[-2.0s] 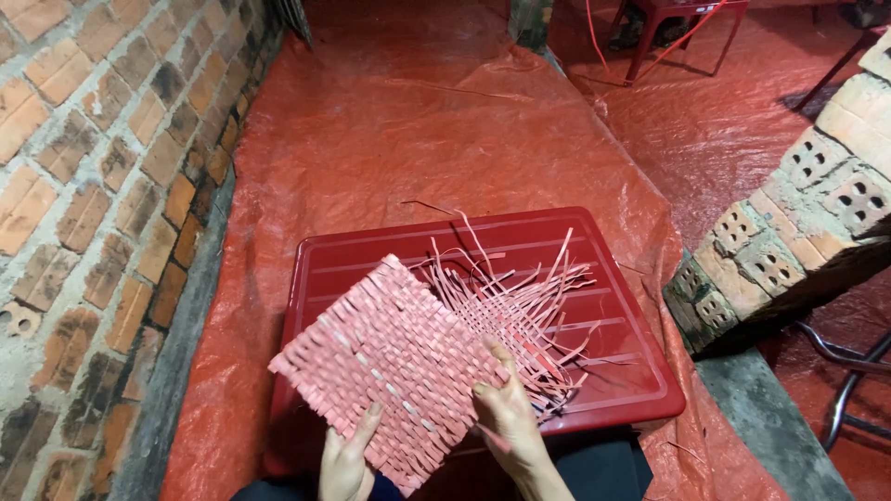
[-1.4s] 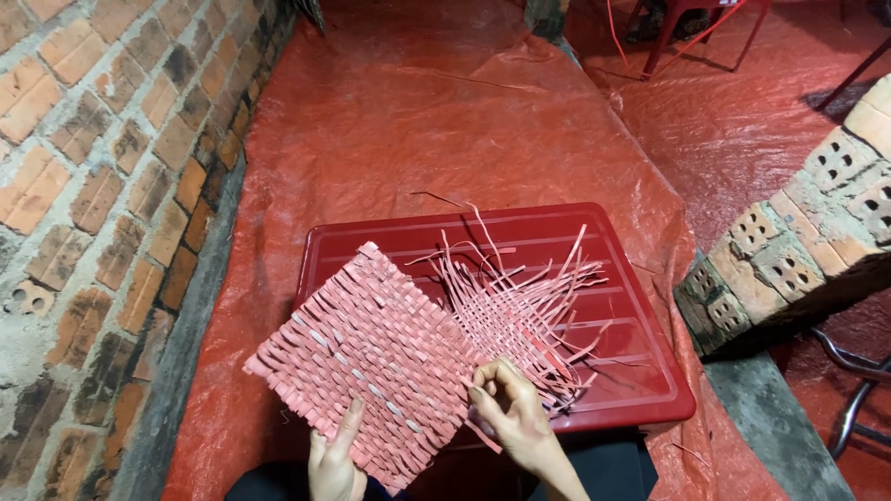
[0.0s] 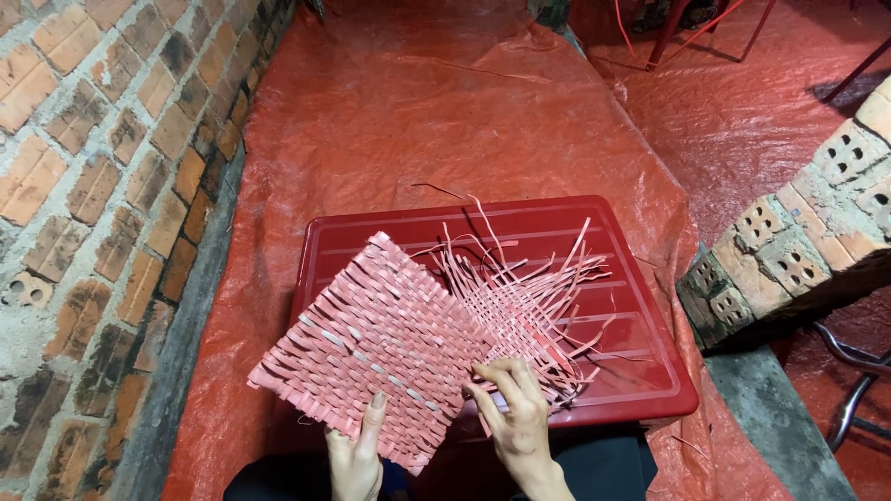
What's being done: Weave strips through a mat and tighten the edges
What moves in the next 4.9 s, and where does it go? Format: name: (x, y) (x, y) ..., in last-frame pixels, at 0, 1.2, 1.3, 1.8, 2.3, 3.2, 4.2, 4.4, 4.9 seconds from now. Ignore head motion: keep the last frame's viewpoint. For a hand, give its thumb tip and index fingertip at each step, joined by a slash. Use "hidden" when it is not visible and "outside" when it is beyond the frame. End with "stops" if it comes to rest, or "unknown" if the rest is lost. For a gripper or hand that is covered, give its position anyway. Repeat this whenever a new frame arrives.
square pink woven mat: (376, 354) (353, 346) (358, 352) (359, 356) (363, 362) (375, 357) (405, 355) (389, 360) (375, 395)
left hand: (378, 400)/(372, 449) (345, 436)/(355, 392) (372, 411)/(352, 399) (365, 437)/(364, 405) (371, 412)/(343, 403) (367, 390)/(342, 408) (370, 379)/(367, 354) (352, 380)/(345, 354) (326, 397)/(320, 368)
right hand: (468, 388)/(476, 367) (472, 387)/(473, 362) (462, 390)/(466, 367) (459, 385)/(464, 375) (479, 372)/(481, 376) (476, 392)/(475, 386) (472, 392)/(495, 417) (455, 413)/(476, 424) (515, 447)/(435, 399)

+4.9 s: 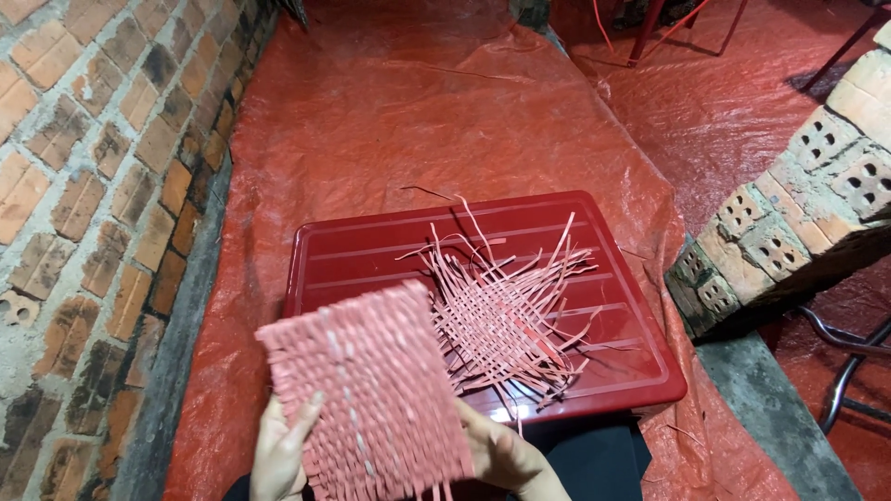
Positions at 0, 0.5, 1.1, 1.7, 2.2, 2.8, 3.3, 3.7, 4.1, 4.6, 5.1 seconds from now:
square pink woven mat: (368, 395) (410, 392) (286, 334) (385, 353) (433, 322) (468, 306) (474, 318) (490, 307) (496, 306) (483, 321) (457, 333)
left hand: (319, 400)/(312, 372) (372, 384)/(335, 362) (247, 356)/(238, 336) (342, 351)/(339, 332) (358, 371)/(361, 338) (399, 385)/(396, 369) (404, 383)/(404, 376) (397, 363)/(396, 361) (379, 370)/(386, 348) (394, 370)/(399, 348) (414, 388)/(416, 368)
right hand: (506, 438)/(427, 397) (451, 388)/(457, 380) (549, 374)/(535, 361) (502, 372)/(479, 343) (478, 368)/(482, 382) (501, 364)/(501, 347) (487, 375)/(497, 355) (497, 377)/(521, 401) (497, 384)/(518, 430) (500, 388)/(501, 366) (490, 378)/(495, 368)

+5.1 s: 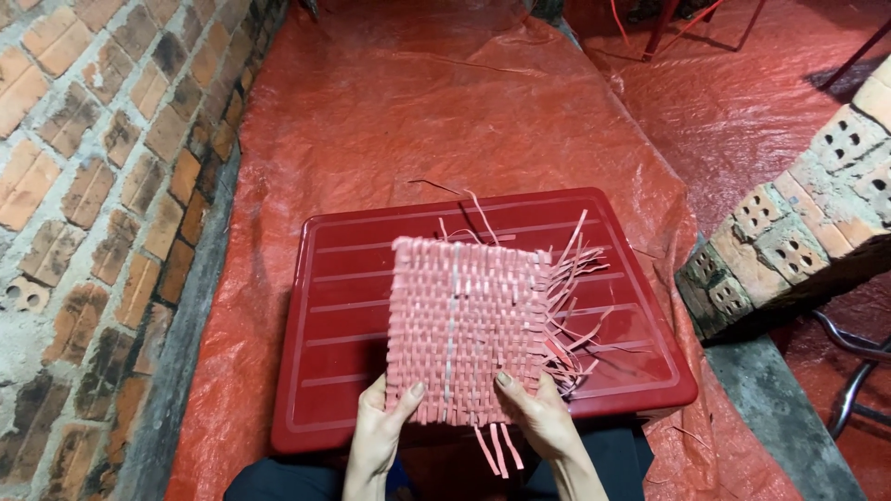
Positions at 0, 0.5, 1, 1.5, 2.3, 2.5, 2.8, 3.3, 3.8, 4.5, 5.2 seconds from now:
square pink woven mat: (466, 331) (450, 369) (459, 396) (414, 341) (388, 310) (387, 312) (401, 306) (413, 304) (408, 307) (402, 304) (411, 315)
left hand: (423, 386)/(425, 365) (418, 396)/(424, 382) (424, 419)/(433, 405) unknown
right hand: (500, 377)/(504, 367) (509, 381)/(499, 361) (525, 352)/(532, 315) (512, 347)/(518, 334) (464, 391)/(461, 377) (458, 395)/(461, 384) (450, 406)/(451, 410) (451, 415)/(461, 415) (454, 411)/(458, 414) (465, 388)/(467, 370) (458, 397)/(461, 405)

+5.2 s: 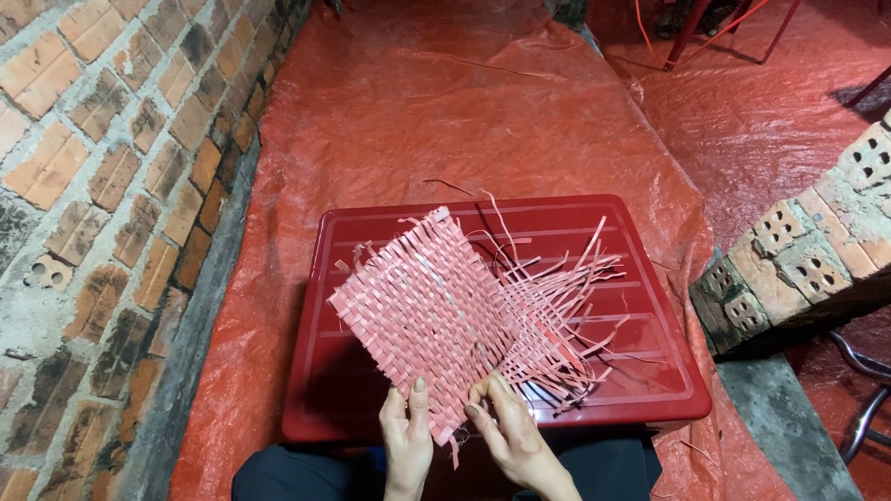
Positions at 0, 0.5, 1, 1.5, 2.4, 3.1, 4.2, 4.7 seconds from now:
square pink woven mat: (425, 317) (410, 314) (417, 322) (405, 313) (416, 322) (402, 324) (421, 338) (400, 327)
left hand: (418, 386)/(419, 411) (424, 390)/(422, 401) (409, 382)/(415, 397) (397, 385)/(398, 415) (426, 390)/(411, 414) (430, 405)/(429, 398) (410, 388)/(398, 379) (413, 391)/(405, 399)
right hand: (469, 403)/(472, 411) (460, 402)/(463, 397) (457, 414)/(462, 423) (465, 421)/(462, 420) (484, 383)/(495, 405) (484, 391)/(489, 385) (484, 416)/(481, 418) (479, 400)/(485, 384)

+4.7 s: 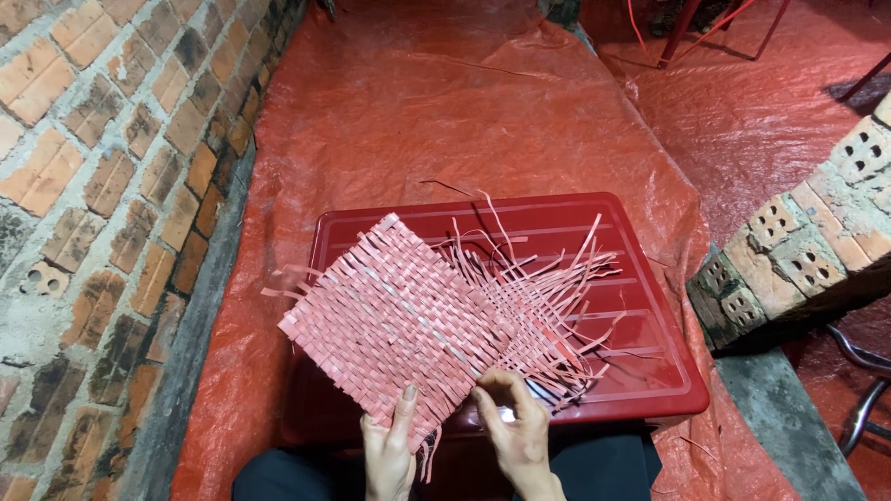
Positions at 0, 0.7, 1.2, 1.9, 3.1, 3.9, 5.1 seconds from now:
square pink woven mat: (395, 327) (424, 328) (426, 337) (445, 342) (404, 341) (376, 338) (388, 327)
left hand: (409, 391)/(402, 398) (439, 411)/(439, 397) (414, 400)/(412, 386) (423, 399)/(418, 371) (432, 414)/(427, 404) (402, 407)/(396, 411) (408, 404)/(405, 414)
right hand: (474, 397)/(480, 381) (500, 397)/(491, 388) (493, 413)/(491, 411) (501, 414)/(454, 419) (471, 396)/(476, 391) (466, 401)/(469, 398) (465, 397)/(482, 387)

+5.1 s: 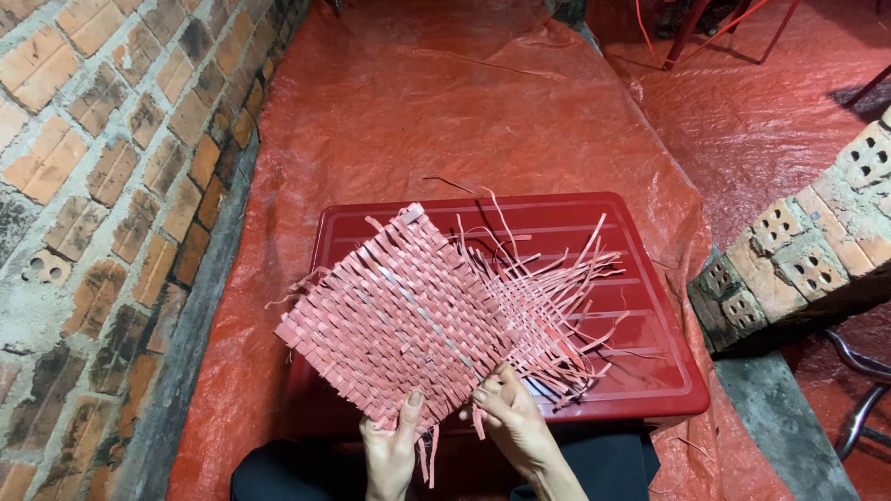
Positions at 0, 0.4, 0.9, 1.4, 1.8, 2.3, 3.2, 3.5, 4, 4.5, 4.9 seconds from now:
square pink woven mat: (397, 321) (410, 332) (398, 331) (391, 326) (387, 326) (374, 332) (394, 323) (378, 320) (379, 327) (391, 330) (286, 348)
left hand: (416, 398)/(412, 409) (409, 387)/(397, 402) (412, 386)/(402, 374) (419, 392)/(417, 391) (424, 396)/(433, 422) (428, 396)/(419, 386) (417, 396)/(406, 424) (418, 393)/(409, 438) (424, 397)/(419, 394) (429, 402)/(420, 390) (351, 397)/(368, 410)
right hand: (474, 393)/(490, 384) (475, 398)/(485, 408) (483, 400)/(473, 394) (461, 398)/(467, 393) (458, 396)/(473, 390) (456, 391)/(466, 384) (457, 394)/(461, 386) (456, 396)/(461, 390) (449, 397)/(456, 387) (449, 396)/(457, 393) (463, 409)/(468, 406)

